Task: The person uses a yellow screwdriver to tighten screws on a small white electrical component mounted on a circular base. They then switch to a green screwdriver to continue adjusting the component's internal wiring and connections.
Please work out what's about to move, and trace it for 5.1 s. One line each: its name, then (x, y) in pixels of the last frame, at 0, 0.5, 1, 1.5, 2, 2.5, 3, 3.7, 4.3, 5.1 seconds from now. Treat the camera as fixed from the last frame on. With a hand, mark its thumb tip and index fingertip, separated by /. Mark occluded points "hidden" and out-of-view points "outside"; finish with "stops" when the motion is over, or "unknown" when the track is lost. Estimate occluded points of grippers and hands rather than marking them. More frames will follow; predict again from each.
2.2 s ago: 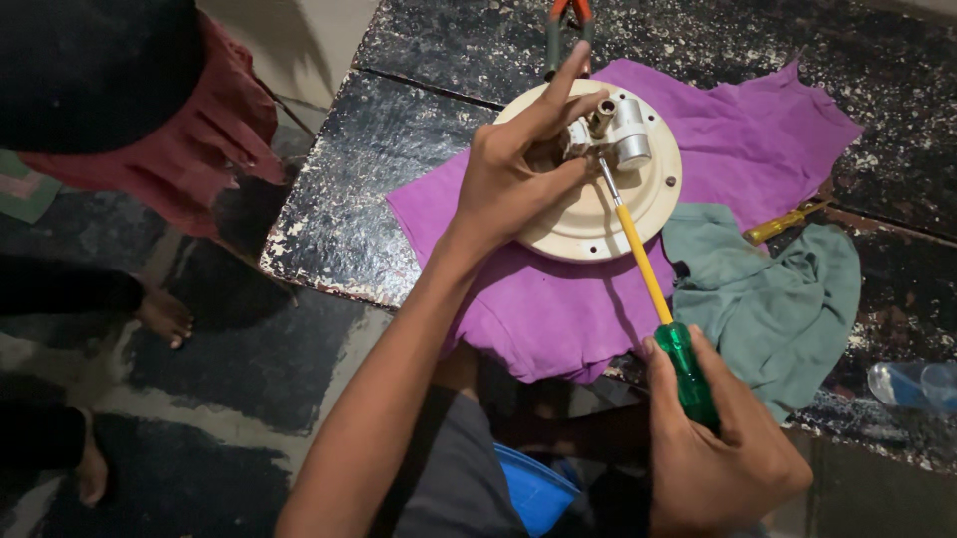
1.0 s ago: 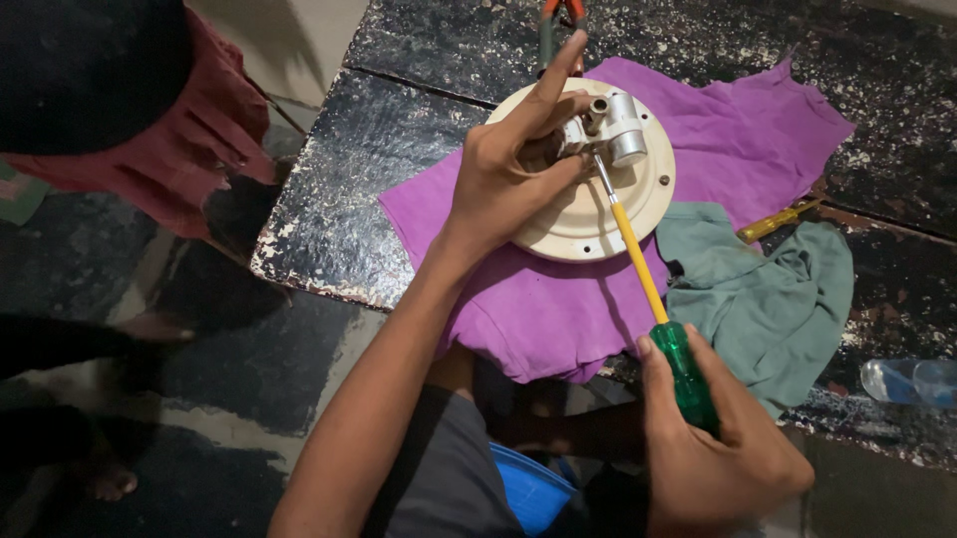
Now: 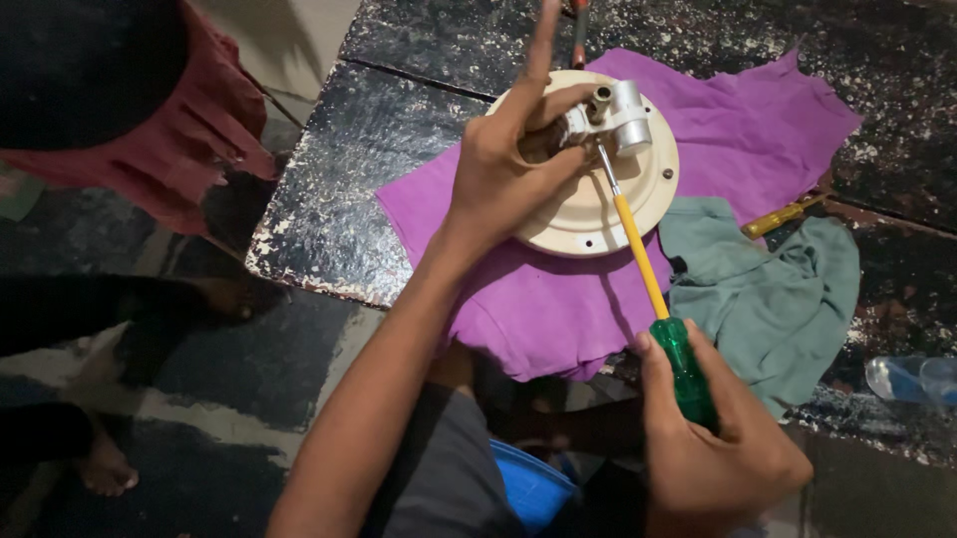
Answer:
green-handled screwdriver with yellow shaft: (652, 287) (645, 281) (659, 302) (698, 291) (679, 275) stops
left hand: (589, 148)/(542, 15) (584, 154)/(556, 8) (572, 158)/(581, 60) (580, 162)/(592, 66) (586, 162)/(590, 69) (590, 166)/(597, 78) (585, 170)/(594, 80) (570, 168)/(590, 90) (577, 173)/(591, 87) (583, 166)/(591, 87)
right hand: (651, 345)/(691, 320) (643, 330)/(686, 321) (657, 358)/(699, 341) (666, 336)/(719, 310) (604, 168)/(619, 146) (601, 154)/(614, 138) (604, 145)/(616, 123) (634, 184)/(633, 174) (599, 172)/(604, 170) (600, 170)/(618, 147)

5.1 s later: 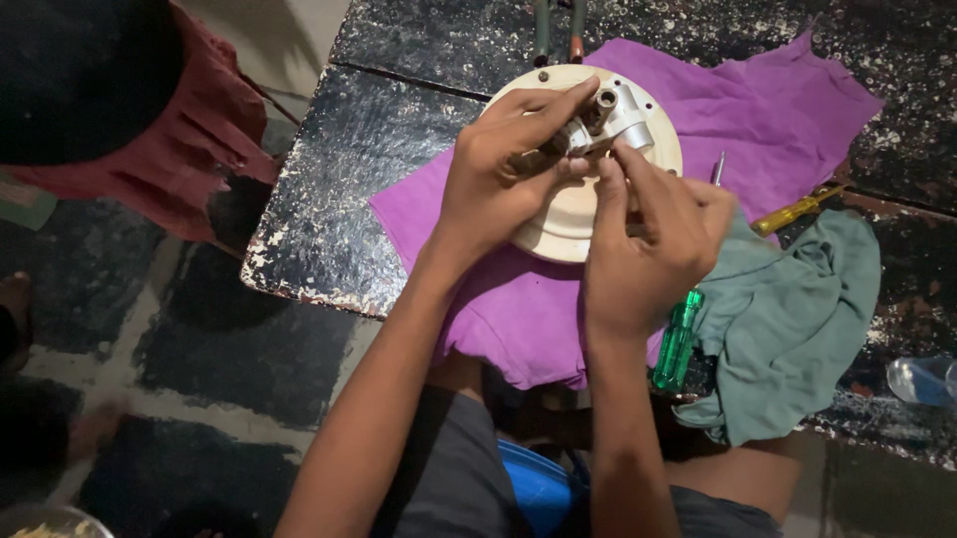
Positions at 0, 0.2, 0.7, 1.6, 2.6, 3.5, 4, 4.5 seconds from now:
green-handled screwdriver with yellow shaft: (695, 288) (695, 288) (695, 288) (695, 288) (695, 288) (695, 288) (695, 286) (685, 333)
right hand: (605, 171)/(624, 145) (607, 165)/(617, 144) (608, 162)/(610, 150) (610, 154)/(619, 138) (607, 141)/(639, 122) (610, 141)/(648, 131) (653, 347)/(718, 323) (715, 384)/(738, 373)

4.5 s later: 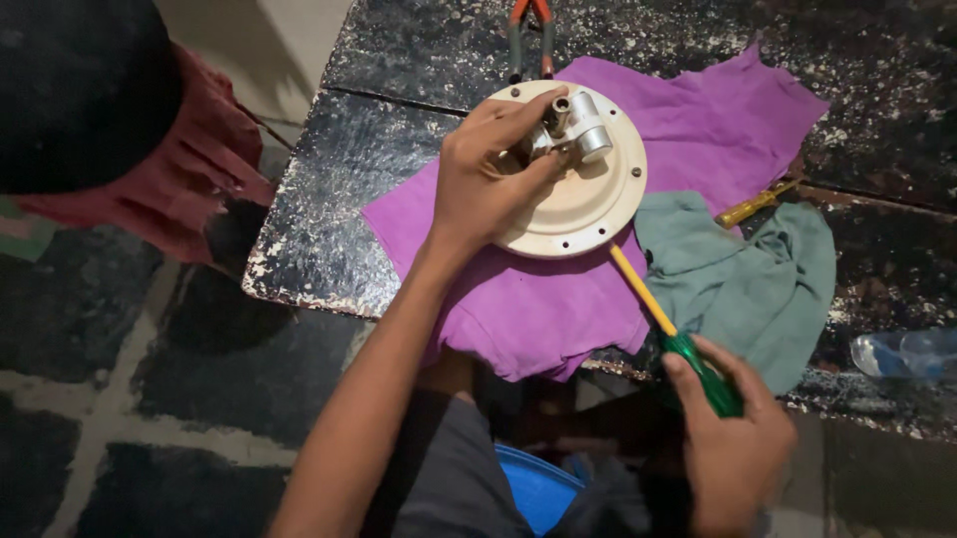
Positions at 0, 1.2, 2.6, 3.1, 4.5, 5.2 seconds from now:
green-handled screwdriver with yellow shaft: (658, 314) (639, 277) (659, 280) (651, 283) (649, 281) (645, 270)
right hand: (688, 358)/(709, 348) (658, 316)/(681, 317) (664, 335)/(700, 305) (658, 338)/(695, 307) (658, 320)/(688, 298) (658, 314)/(685, 285)

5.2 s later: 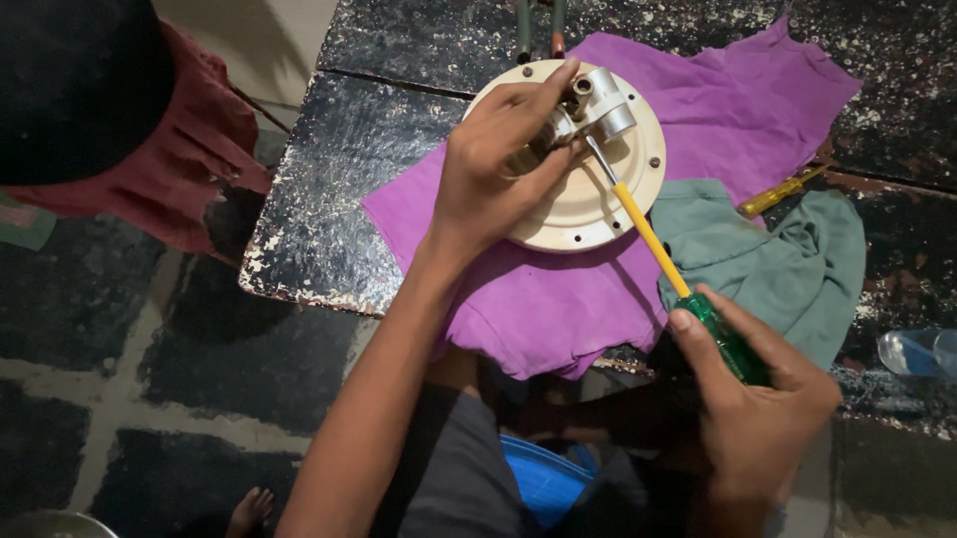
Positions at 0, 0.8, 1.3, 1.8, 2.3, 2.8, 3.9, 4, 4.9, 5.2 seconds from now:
green-handled screwdriver with yellow shaft: (668, 269) (685, 255) (686, 258) (681, 263) (674, 259) (670, 252) (667, 261) (656, 265) stops
left hand: (576, 152)/(574, 61) (579, 153)/(575, 66) (564, 169)/(578, 72) (545, 201)/(577, 82) (540, 202)/(575, 80) (555, 188)/(587, 77) (569, 162)/(588, 85) (559, 159)/(586, 82) (585, 143)/(590, 64) (582, 144)/(590, 65)
right hand: (682, 318)/(712, 286) (711, 286)/(733, 270) (698, 298)/(727, 285) (693, 297)/(723, 297) (673, 302)/(706, 297) (659, 313)/(706, 286) (698, 294)/(720, 284) (683, 295)/(707, 288) (669, 305)/(696, 298) (669, 303)/(695, 299)

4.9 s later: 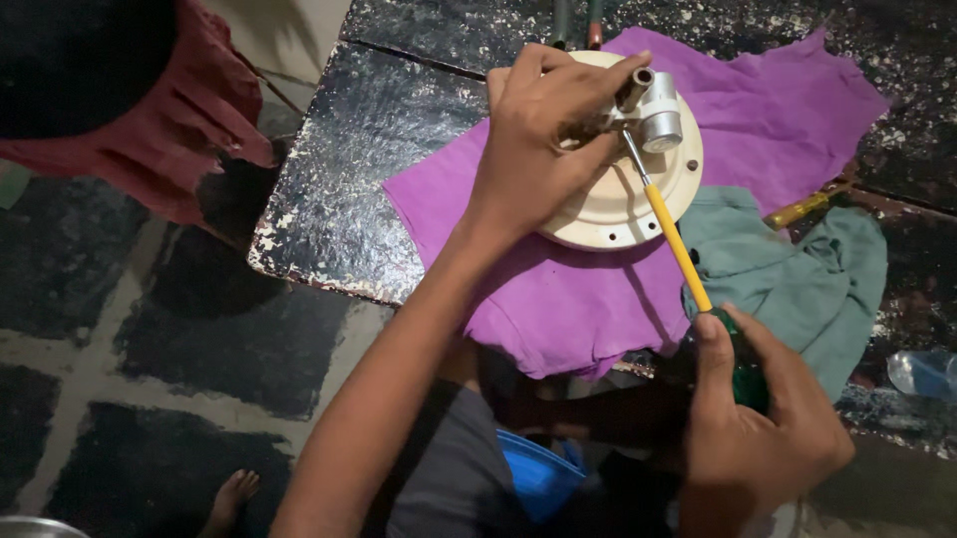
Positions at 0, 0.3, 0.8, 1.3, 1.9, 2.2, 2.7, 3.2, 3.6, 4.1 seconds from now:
green-handled screwdriver with yellow shaft: (689, 272) (688, 271) (693, 276) (741, 264) (717, 267) (710, 266) (708, 263) (708, 264) (708, 265) (722, 264)
left hand: (627, 140)/(645, 59) (622, 142)/(642, 60) (632, 155)/(647, 67) (625, 153)/(636, 67) (617, 145)/(638, 62) (618, 159)/(629, 72) (615, 160)/(631, 72) (598, 164)/(631, 69) stops
right hand: (706, 313)/(734, 308) (705, 311)/(731, 308) (698, 314)/(736, 311) (749, 309)/(788, 291) (722, 310)/(764, 303) (727, 312)/(741, 307) (732, 306)/(744, 300) (727, 306)/(751, 296) (706, 313)/(770, 302) (713, 313)/(799, 296)

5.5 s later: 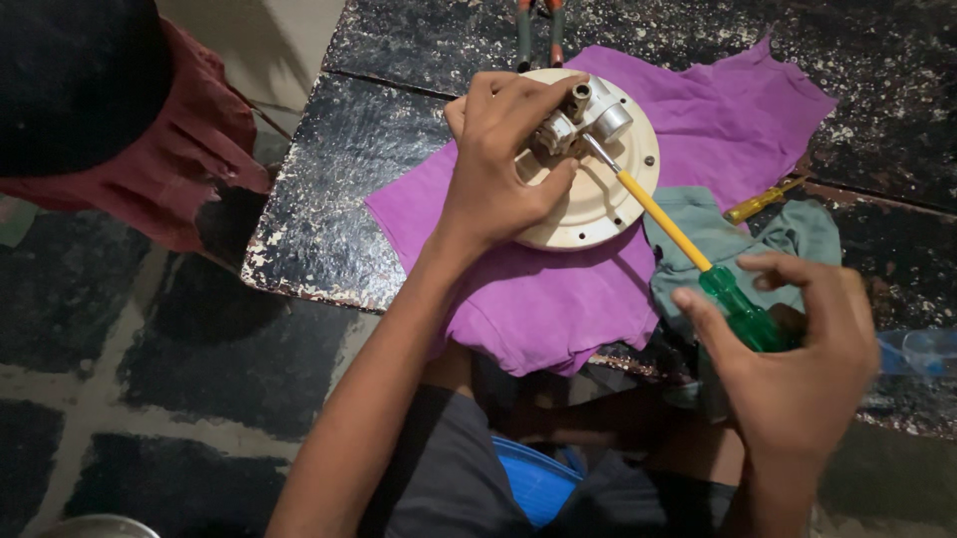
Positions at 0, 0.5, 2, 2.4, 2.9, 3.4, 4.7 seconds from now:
green-handled screwdriver with yellow shaft: (689, 250) (689, 254) (643, 274) (642, 276) (663, 278) (651, 272) (660, 266)
left hand: (573, 172)/(578, 83) (540, 164)/(554, 37) (550, 146)/(568, 80) (559, 150)/(564, 97) (566, 155)/(568, 101) stops
right hand: (686, 289)/(751, 264) (716, 282)/(744, 279) (647, 324)/(695, 304) (655, 331)/(680, 317) (675, 327)/(707, 319) (665, 331)/(695, 327) (696, 294)/(698, 280)

